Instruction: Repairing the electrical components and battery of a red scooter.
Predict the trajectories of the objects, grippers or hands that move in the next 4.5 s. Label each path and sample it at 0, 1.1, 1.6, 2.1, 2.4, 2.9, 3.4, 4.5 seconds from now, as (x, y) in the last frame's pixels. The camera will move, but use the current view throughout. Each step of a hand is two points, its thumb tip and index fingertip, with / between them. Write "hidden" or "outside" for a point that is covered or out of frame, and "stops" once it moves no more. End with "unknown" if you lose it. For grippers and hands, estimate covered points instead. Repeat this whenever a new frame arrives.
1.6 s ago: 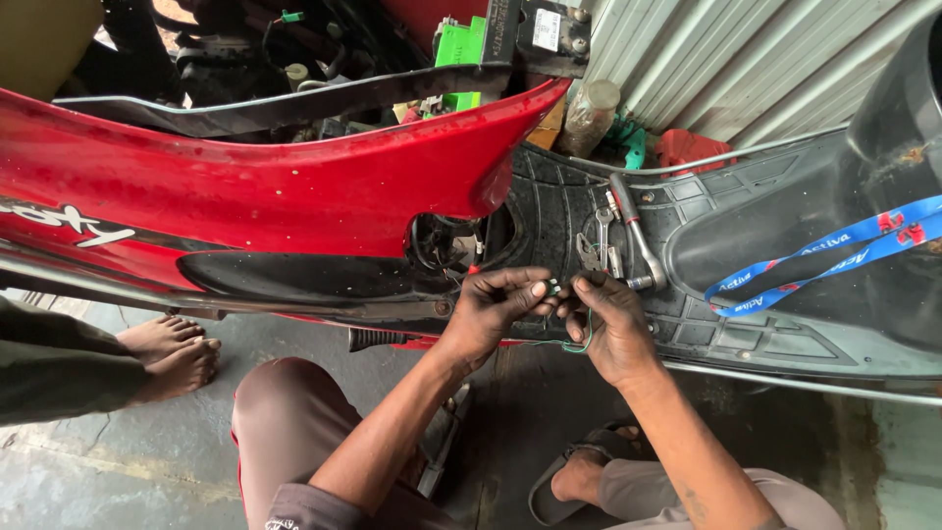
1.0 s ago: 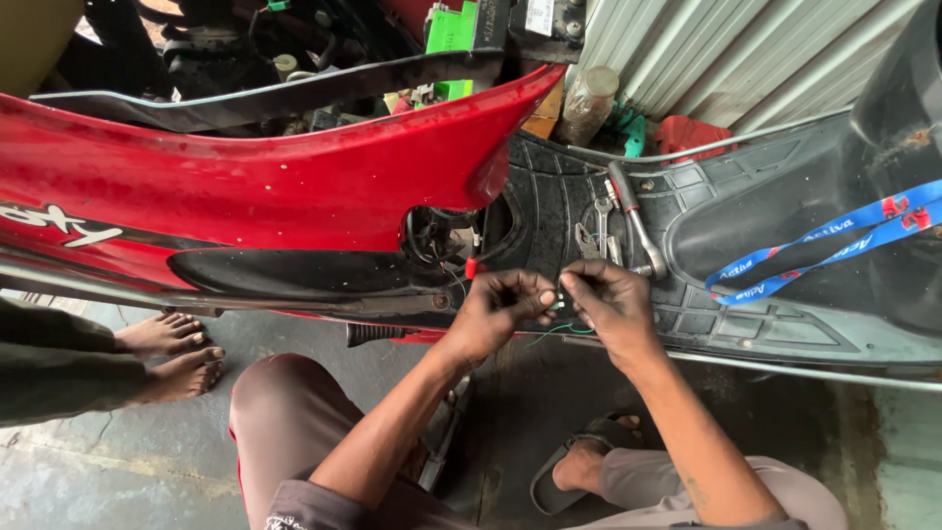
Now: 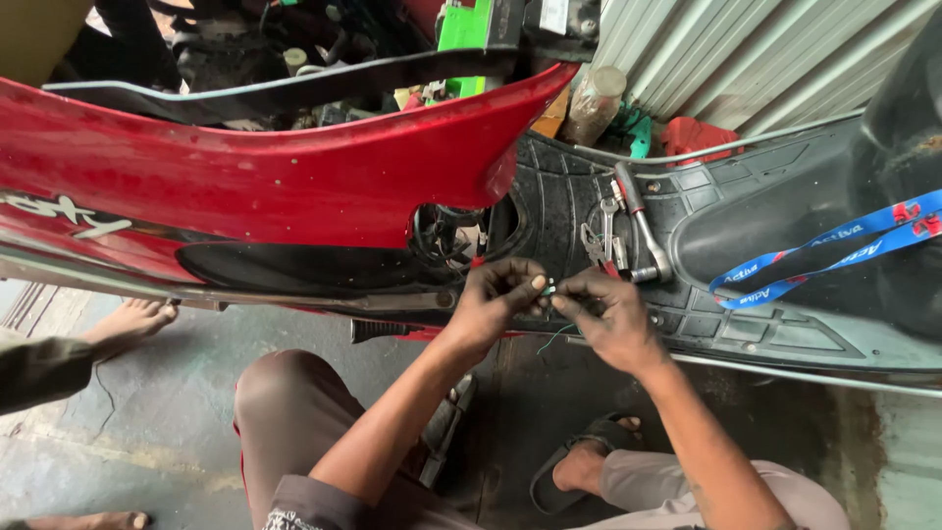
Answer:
red-handled pliers: (601, 259) (601, 259) (601, 259) (601, 259) (601, 259) (601, 259) (601, 259) (619, 251)
thin green wire: (558, 333) (570, 322) (568, 323) (551, 307) (584, 309) (589, 307) (560, 286) (541, 257)
small green blade fuse: (549, 291) (560, 297) (554, 291) (550, 283) (550, 287) (556, 282) (528, 264) (508, 241)
left hand: (539, 281)/(545, 282) (555, 300)/(554, 297) (544, 285)/(544, 281) (539, 278)/(541, 271) (542, 278)/(539, 271) (549, 287)/(551, 270) (527, 263)/(531, 262) (505, 245)/(504, 239)
right hand: (556, 305)/(557, 297) (565, 293)/(567, 283) (566, 297)/(563, 285) (559, 297)/(557, 284) (554, 300)/(556, 288) (563, 299)/(564, 287) (577, 315)/(576, 286) (594, 291)/(582, 268)

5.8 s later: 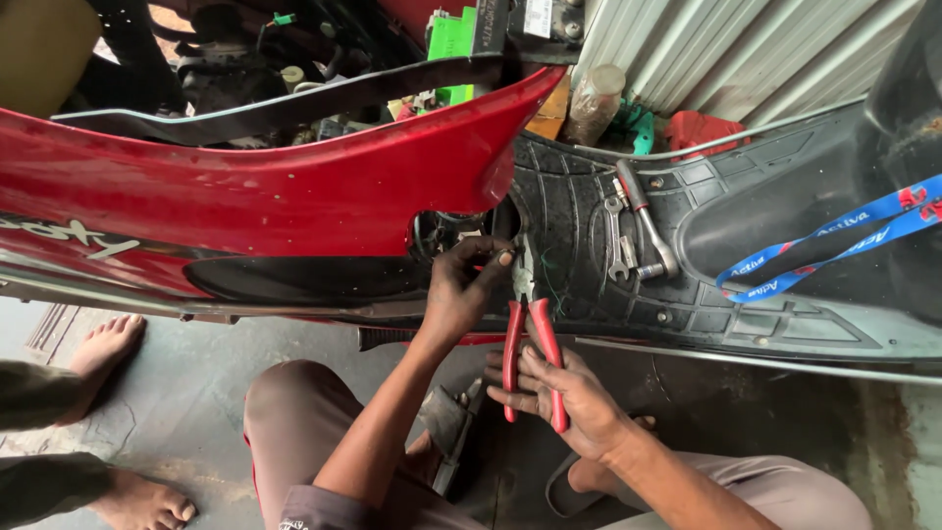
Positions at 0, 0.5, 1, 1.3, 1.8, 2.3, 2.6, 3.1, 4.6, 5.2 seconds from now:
red-handled pliers: (528, 319) (531, 315) (534, 314) (537, 313) (597, 294) (616, 260) stops
thin green wire: (546, 272) (539, 273) (544, 277) (544, 280) (562, 279) (559, 282) (574, 264) stops
small green blade fuse: (514, 253) (515, 253) (515, 257) (517, 258) (519, 262) (521, 266) (531, 274) (539, 278) (545, 290) (542, 288)
left hand: (508, 259)/(509, 249) (508, 259)/(511, 251) (509, 262)/(511, 254) (512, 263)/(514, 257) (477, 242)/(486, 240) (512, 268)/(521, 263) (524, 275)/(532, 272) (532, 283)/(539, 271) (530, 298)/(543, 283) (529, 290)/(544, 277)
right hand: (530, 351)/(507, 337) (530, 346)/(509, 338) (533, 344)/(516, 350) (533, 341)/(525, 354) (589, 297)/(579, 308) (583, 279)/(591, 260) (538, 289)/(538, 270) (546, 284)/(549, 278) (555, 298)/(559, 277) (559, 304)/(564, 271)

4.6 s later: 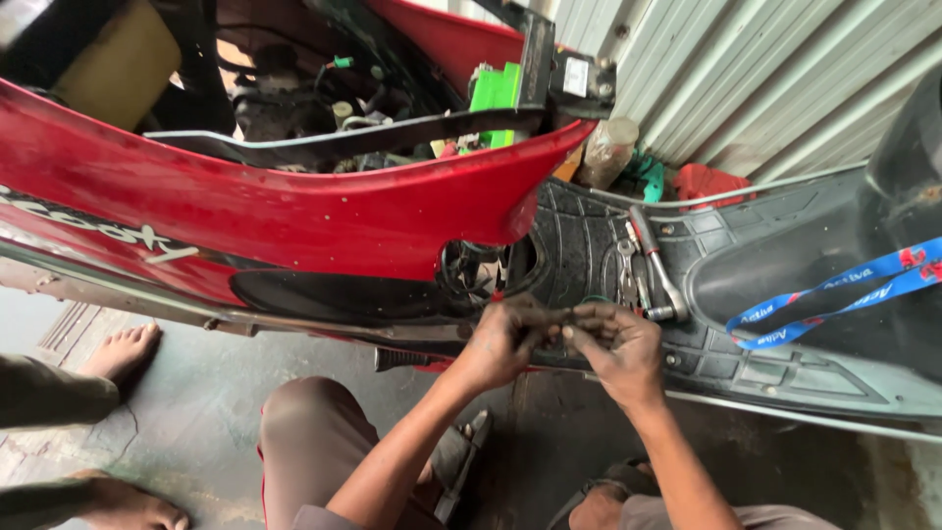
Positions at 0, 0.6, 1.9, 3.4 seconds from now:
small green blade fuse: (564, 321) (562, 318) (565, 331) (578, 344)
left hand: (549, 327)/(563, 314) (550, 319)/(563, 308) (556, 333)/(565, 323) (567, 350)/(556, 358)
right hand: (572, 330)/(576, 310) (578, 335)/(583, 304) (579, 337)/(578, 330) (588, 346)/(588, 330)

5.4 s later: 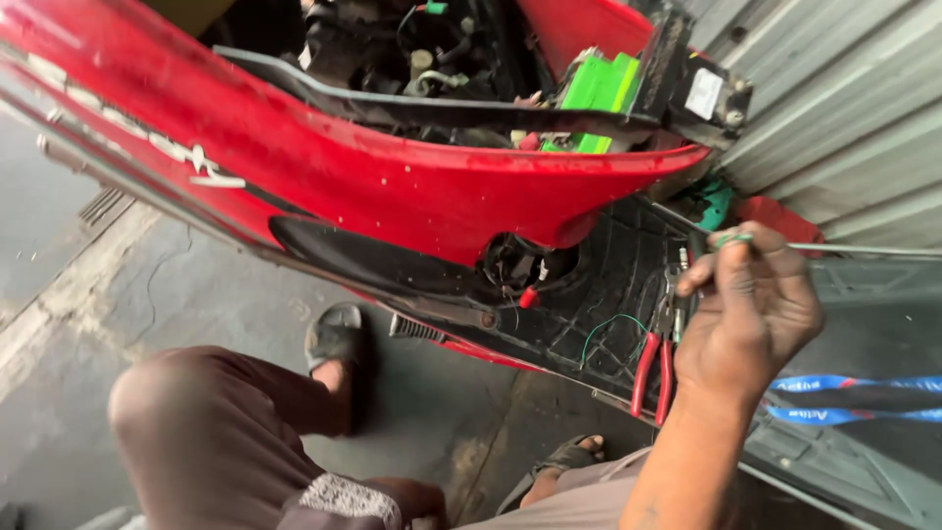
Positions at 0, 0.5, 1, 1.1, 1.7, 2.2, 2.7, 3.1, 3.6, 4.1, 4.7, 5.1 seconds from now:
small green blade fuse: (734, 238) (687, 252) (664, 165) (658, 142) outside (610, 2) (632, 20) outside outside outside outside (572, 35)
wired fuse holder: hidden hidden hidden hidden hidden hidden hidden hidden hidden (556, 82) (563, 96) (567, 101)
right hand: (730, 247)/(741, 236) (686, 260)/(697, 252) (732, 244)/(752, 253) (793, 245)/(814, 250) outside (623, 3)/outside (637, 25)/outside outside outside outside outside (582, 40)/(580, 22)

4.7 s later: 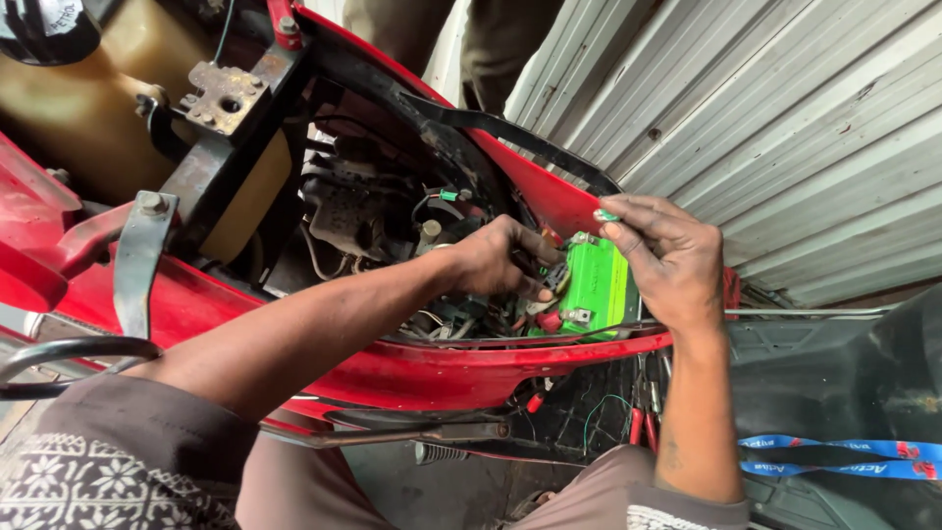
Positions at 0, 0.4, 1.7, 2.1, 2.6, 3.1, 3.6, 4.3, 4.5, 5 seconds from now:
small green blade fuse: (605, 216) (570, 256) (560, 277) (559, 279) (559, 263) hidden hidden hidden hidden hidden
wired fuse holder: (558, 275) (559, 274) (555, 287) (553, 288) (551, 278) (556, 282) (550, 280) (544, 283) (532, 284) (521, 280)
left hand: (544, 300)/(556, 262) (553, 293)/(565, 262) (555, 299)/(568, 275) (553, 300)/(564, 274) (560, 258)/(558, 267) (564, 267)/(560, 277) (559, 269)/(552, 278) (555, 281)/(547, 283) (543, 282)/(524, 276) (524, 286)/(506, 268)
right hand: (609, 228)/(607, 204) (580, 263)/(574, 245) (577, 277)/(566, 265) (581, 290)/(568, 274) (572, 264)/(560, 253) (569, 271)/(565, 263) (562, 263)/(551, 258) (558, 277)/(541, 272) (543, 278)/(538, 280) (532, 268)/(536, 274)

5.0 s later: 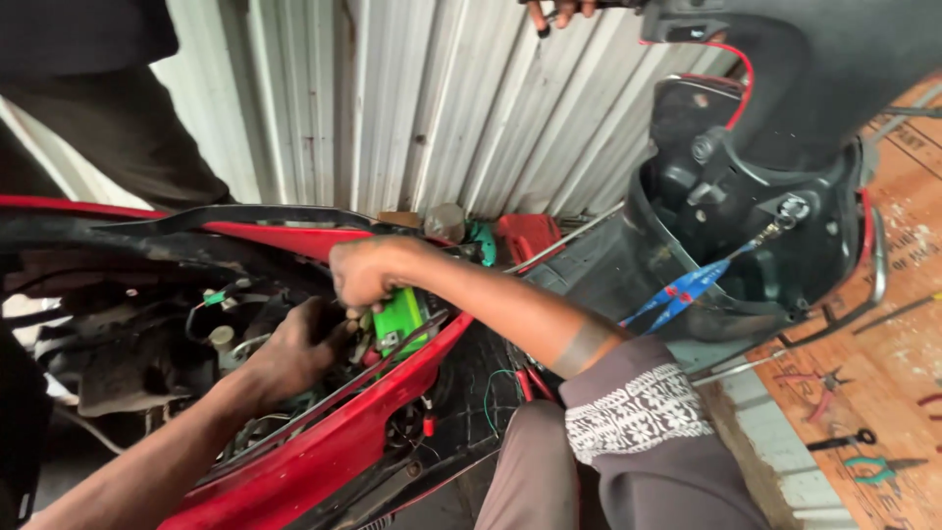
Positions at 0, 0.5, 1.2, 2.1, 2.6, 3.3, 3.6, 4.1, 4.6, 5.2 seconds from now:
wired fuse holder: (353, 321) hidden hidden hidden hidden hidden hidden (364, 276) (353, 283) (346, 282)
left hand: (356, 326)/(339, 313) (346, 310)/(360, 314) (356, 289)/(342, 295) (353, 271)/(352, 295) (360, 241)/(360, 269) (337, 228)/(375, 270) (365, 258)/(370, 281) (364, 267)/(367, 277) (356, 267)/(355, 291) (332, 257)/(358, 289)
right hand: (355, 305)/(363, 309) (571, 188)/(563, 183) (673, 41)/(662, 46) (704, 17)/(691, 24) outside (364, 308)/(394, 276) (363, 289)/(358, 259) (373, 301)/(368, 275) (366, 313)/(355, 271) (367, 305)/(368, 272)

